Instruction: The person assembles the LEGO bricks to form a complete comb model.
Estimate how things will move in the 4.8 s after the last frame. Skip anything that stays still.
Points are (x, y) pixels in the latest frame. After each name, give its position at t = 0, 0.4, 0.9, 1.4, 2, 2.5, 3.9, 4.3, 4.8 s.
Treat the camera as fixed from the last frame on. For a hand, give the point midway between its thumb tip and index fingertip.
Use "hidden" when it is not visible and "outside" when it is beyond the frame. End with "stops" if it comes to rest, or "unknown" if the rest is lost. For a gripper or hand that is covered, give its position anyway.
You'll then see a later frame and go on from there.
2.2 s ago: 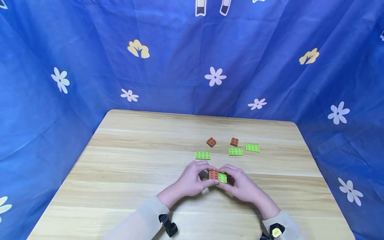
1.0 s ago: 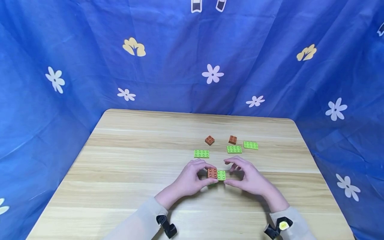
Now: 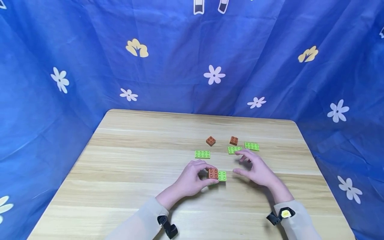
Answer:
lime green 2x4 LEGO plate: (235, 150) (235, 150) (235, 150) (235, 150) (235, 150) (234, 151) (226, 161) (223, 165) (220, 170)
right hand: (225, 162) (227, 159) (227, 154) (227, 151) (225, 151) (225, 151) (216, 162) (212, 166) (209, 171)

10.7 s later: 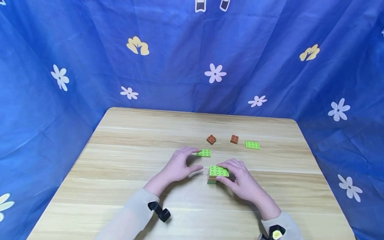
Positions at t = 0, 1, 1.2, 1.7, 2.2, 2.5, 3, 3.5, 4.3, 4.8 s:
brown 2x2 LEGO brick: (211, 139) (211, 139) (211, 139) (211, 139) (211, 139) (211, 139) (212, 139) (212, 139) (211, 139) (213, 149)
left hand: (192, 159) (191, 152) (193, 148) (200, 140) (201, 138) (203, 139) (204, 140) (204, 139) (203, 138) (206, 149)

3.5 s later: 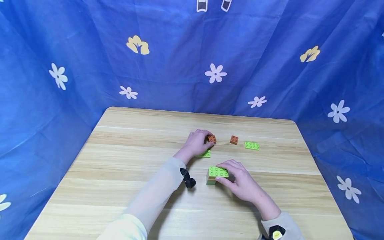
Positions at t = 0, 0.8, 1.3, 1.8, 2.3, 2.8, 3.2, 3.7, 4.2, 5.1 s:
brown 2x2 LEGO brick: (212, 139) (211, 139) (214, 150) (214, 163) (214, 169) stops
left hand: (204, 139) (203, 138) (206, 150) (207, 164) (206, 170) (207, 171) (207, 172) (210, 172) stops

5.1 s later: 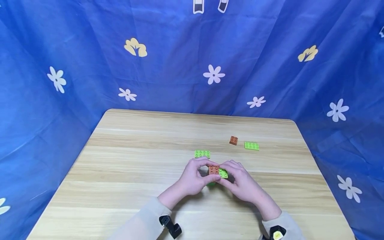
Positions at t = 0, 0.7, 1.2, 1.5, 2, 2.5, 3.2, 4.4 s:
right hand: (205, 175) (212, 172) (215, 169) (219, 161) (221, 155) (224, 152) (226, 150) (242, 145)

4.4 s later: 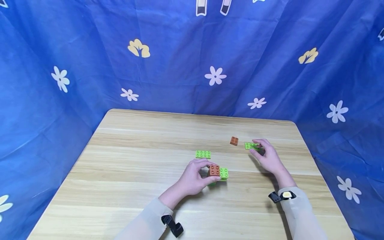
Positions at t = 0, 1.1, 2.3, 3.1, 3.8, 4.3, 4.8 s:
lime green 2x4 LEGO plate: (252, 146) (253, 146) (252, 145) (245, 148) (235, 156) (229, 162) (225, 167)
right hand: (242, 145) (245, 146) (245, 145) (238, 148) (229, 157) (222, 164) (216, 169)

